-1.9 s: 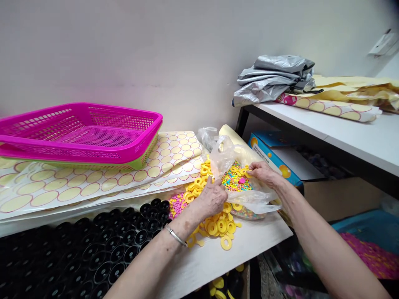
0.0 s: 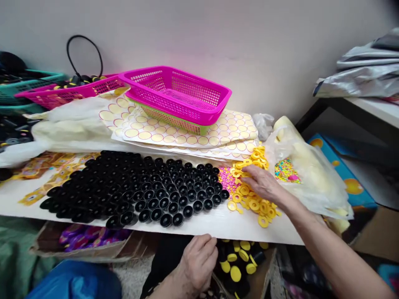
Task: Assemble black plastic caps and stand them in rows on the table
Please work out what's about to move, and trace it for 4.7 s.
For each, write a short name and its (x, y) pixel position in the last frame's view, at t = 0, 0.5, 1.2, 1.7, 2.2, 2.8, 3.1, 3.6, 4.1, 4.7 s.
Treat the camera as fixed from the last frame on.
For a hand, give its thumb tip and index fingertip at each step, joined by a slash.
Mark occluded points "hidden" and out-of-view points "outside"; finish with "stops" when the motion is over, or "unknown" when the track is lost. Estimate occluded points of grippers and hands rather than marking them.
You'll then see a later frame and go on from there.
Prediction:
small pink scoop: (294, 178) (295, 178) (292, 173) (291, 169) (234, 167) (273, 166) (292, 166) (286, 170) (245, 169) (297, 173)
left hand: (209, 258)/(220, 253) (185, 247)/(191, 243) (208, 242)/(218, 237) (221, 224)/(229, 223) unknown
right hand: (243, 179)/(240, 175) (294, 180)/(294, 183) (286, 173)/(289, 170) (287, 171)/(289, 169) (236, 170)/(234, 168) (223, 168)/(221, 172) (290, 165)/(285, 166) (281, 172)/(282, 171) (243, 172)/(243, 168) (296, 174)/(292, 174)

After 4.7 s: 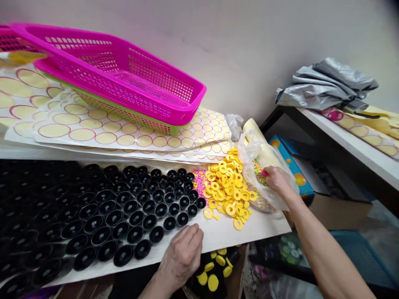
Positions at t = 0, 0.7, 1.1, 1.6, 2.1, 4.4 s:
small pink scoop: (264, 174) (263, 173) (261, 169) (238, 167) (258, 170) (262, 167)
left hand: (199, 239)/(205, 238) (198, 239)/(205, 236) (198, 238)/(205, 235) (198, 241)/(202, 246) (197, 238)/(205, 236) (200, 237)/(204, 234)
right hand: (264, 174)/(261, 175) (256, 173)/(257, 173) (257, 171)/(258, 169) (238, 172)/(239, 167) (253, 169)/(255, 171) (260, 170)/(261, 167)

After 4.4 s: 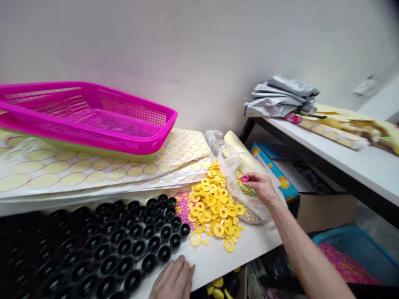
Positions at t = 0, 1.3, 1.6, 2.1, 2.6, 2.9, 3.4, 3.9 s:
clear plastic bag of colorful beads: (244, 189) (244, 189) (244, 189) (249, 185) (250, 183) (253, 182) (257, 184) (252, 178)
small pink scoop: (245, 179) (204, 192) (266, 207) (270, 183) (273, 164) (285, 161) (272, 176) (274, 201)
left hand: (190, 272)/(195, 266) (191, 277)/(195, 279) (231, 228)/(239, 223) (232, 185)/(229, 183) (236, 189)/(231, 174) (239, 190)/(232, 172) (240, 181)/(238, 178) (235, 173)/(231, 162)
right hand: (244, 182)/(245, 178) (201, 205)/(199, 202) (276, 211)/(271, 202) (257, 176)/(262, 174) (274, 160)/(279, 166) (285, 156)/(293, 161) (275, 176)/(281, 178) (284, 193)/(286, 189)

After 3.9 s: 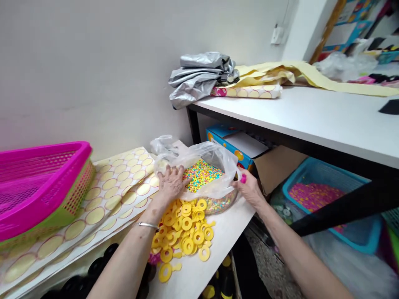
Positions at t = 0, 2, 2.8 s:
clear plastic bag of colorful beads: (203, 177) (185, 198) (191, 197)
small pink scoop: (243, 179) hidden outside
left hand: (189, 178)/(183, 168) (160, 211)/(167, 206) (168, 211)/(171, 214)

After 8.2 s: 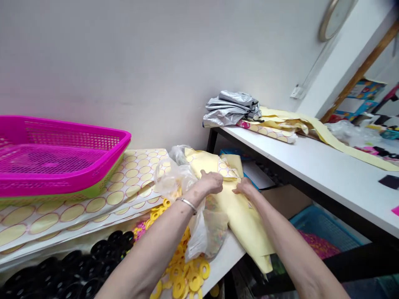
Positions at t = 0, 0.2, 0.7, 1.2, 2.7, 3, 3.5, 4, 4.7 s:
clear plastic bag of colorful beads: (196, 214) (196, 214) (196, 214) (197, 210) (207, 202) (202, 202) (203, 213) (202, 209) (200, 212)
small pink scoop: (396, 211) (396, 211) hidden hidden hidden (207, 196) (219, 197) (219, 193) (212, 201)
left hand: (220, 188)/(217, 186) (222, 198)/(216, 191) (223, 190)/(218, 184) (185, 177)/(181, 178) (191, 226)/(193, 232) (194, 244)/(194, 243) (187, 212)/(193, 200) (190, 180)/(186, 177) (171, 189)/(169, 196)
right hand: (233, 180)/(236, 177) (236, 186)/(239, 178) (226, 200)/(225, 196) (210, 214)/(215, 194) unknown

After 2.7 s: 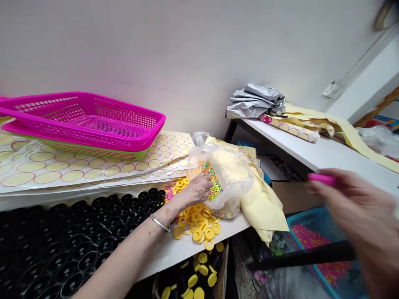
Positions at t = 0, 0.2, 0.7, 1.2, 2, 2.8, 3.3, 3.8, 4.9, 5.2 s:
clear plastic bag of colorful beads: (221, 181) (217, 181) (216, 189) (215, 188) (216, 186) (217, 181) stops
small pink scoop: hidden (224, 173) (231, 180) (232, 177) (227, 180) (205, 205) (221, 188) (215, 189) (215, 184) (215, 183)
left hand: (209, 194)/(210, 199) (210, 207)/(209, 207) (206, 183)/(212, 175) (208, 161)/(204, 159) (199, 161)/(196, 166) (204, 212)/(209, 208) (191, 241)/(192, 232) (174, 256)/(181, 257) (176, 248)/(181, 250) (176, 247)/(182, 247)

